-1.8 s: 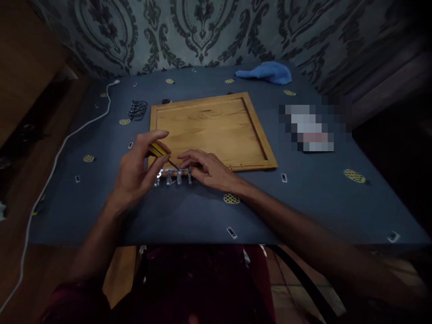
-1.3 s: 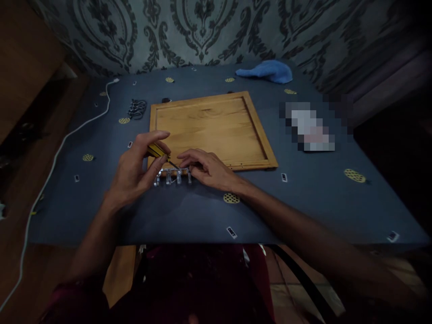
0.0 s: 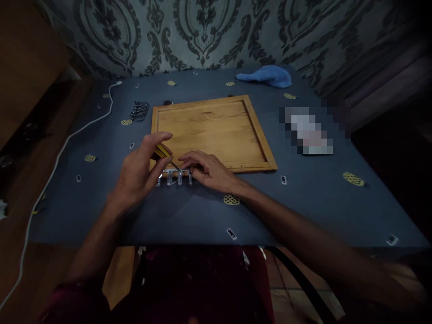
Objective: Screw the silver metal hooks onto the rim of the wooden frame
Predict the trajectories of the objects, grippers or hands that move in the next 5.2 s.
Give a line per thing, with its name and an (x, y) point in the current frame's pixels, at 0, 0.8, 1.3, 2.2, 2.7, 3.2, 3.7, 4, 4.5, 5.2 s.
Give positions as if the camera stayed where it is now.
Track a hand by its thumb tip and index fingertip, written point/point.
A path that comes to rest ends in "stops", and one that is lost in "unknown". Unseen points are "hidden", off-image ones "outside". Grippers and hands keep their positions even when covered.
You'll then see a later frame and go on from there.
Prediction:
yellow and black screwdriver: (167, 157) (158, 152) (161, 157) (160, 157) (163, 154) (165, 155) (168, 156) (168, 157) (168, 157) (163, 156)
left hand: (170, 158)/(172, 135) (162, 153)/(159, 129) (164, 158)/(169, 138) (163, 160)/(170, 136) (168, 157)/(171, 131) (169, 158)/(173, 132) (172, 158)/(177, 135) (172, 158)/(176, 136) (172, 157)/(176, 137) (167, 159)/(167, 135)

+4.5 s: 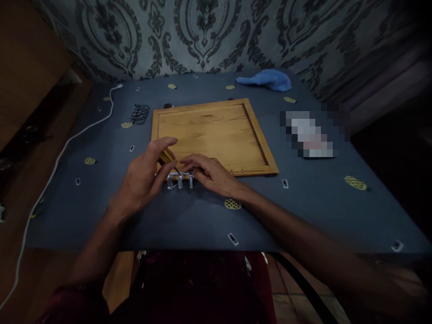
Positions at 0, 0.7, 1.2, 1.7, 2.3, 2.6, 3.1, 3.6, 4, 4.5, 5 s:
yellow and black screwdriver: (169, 161) (163, 161) (166, 162) (170, 163) (175, 163) (174, 163) (162, 167) (170, 174) (158, 166) (168, 158) (170, 160)
left hand: (172, 162)/(177, 141) (168, 163)/(167, 139) (170, 165)/(172, 142) (174, 165)/(178, 145) (181, 166)/(186, 146) (177, 164)/(180, 141) (168, 170)/(168, 149) (176, 177)/(181, 158) (164, 167)/(164, 144) (172, 159)/(171, 138) (173, 162)/(177, 142)

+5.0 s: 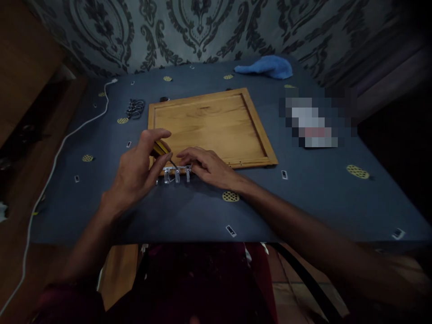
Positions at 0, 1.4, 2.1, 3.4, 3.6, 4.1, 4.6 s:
yellow and black screwdriver: (165, 153) (152, 149) (156, 133) (133, 132) (135, 134) (139, 135) (150, 132)
left hand: (168, 155)/(171, 134) (158, 148)/(150, 125) (163, 126)/(145, 105) (133, 126)/(115, 112) (134, 126)/(117, 112) (140, 128)/(121, 117) (155, 127)/(135, 104)
right hand: (194, 166)/(177, 159) (194, 165)/(176, 158) (193, 161)/(177, 152) (191, 161)/(176, 156) (191, 162)/(176, 156) (191, 161)/(176, 156) (200, 159)/(186, 152)

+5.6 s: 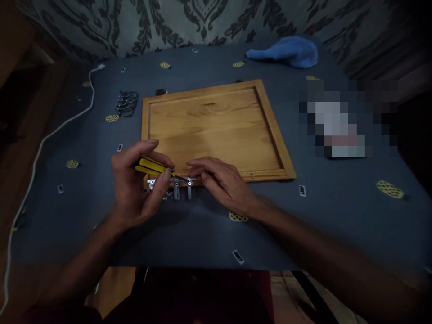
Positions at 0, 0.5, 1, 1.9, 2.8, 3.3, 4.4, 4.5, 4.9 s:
yellow and black screwdriver: (163, 170) (177, 176) (182, 171) (181, 170) (181, 179) (183, 178) stops
left hand: (172, 172)/(166, 143) (183, 179)/(199, 156) (186, 176)/(197, 151) (185, 172)/(189, 147) (186, 184)/(189, 159) (193, 179)/(199, 158) (188, 182)/(184, 150) (187, 182)/(185, 152) (186, 179)/(195, 150)
right hand: (201, 172)/(186, 166) (201, 173)/(186, 166) (201, 173)/(185, 169) (202, 174)/(187, 169) (205, 177)/(191, 171) (205, 177)/(190, 172) (205, 178)/(191, 174) (205, 178)/(191, 174) (206, 181)/(189, 176)

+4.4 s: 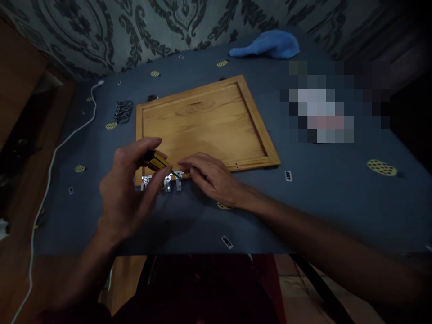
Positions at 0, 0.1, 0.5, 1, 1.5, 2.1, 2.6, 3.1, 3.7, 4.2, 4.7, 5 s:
yellow and black screwdriver: (163, 164) (163, 164) (161, 164) (159, 160) (157, 159) (152, 158) (155, 160) stops
left hand: (168, 170)/(155, 141) (167, 171)/(156, 143) (165, 167)/(161, 140) (167, 159)/(166, 132) (165, 157)/(157, 131) (162, 158)/(149, 129) (166, 166)/(149, 135) (168, 168)/(150, 136) (167, 168)/(153, 135) (166, 168)/(150, 137) stops

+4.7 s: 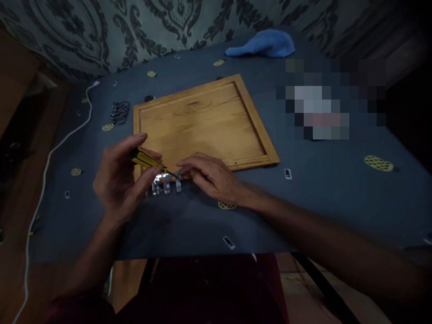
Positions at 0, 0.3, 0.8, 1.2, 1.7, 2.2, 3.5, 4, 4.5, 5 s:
left hand: (167, 170)/(145, 137) (165, 169)/(147, 139) (166, 169)/(151, 139) (165, 170)/(151, 139) (167, 171)/(155, 139) (166, 171)/(149, 138) unknown

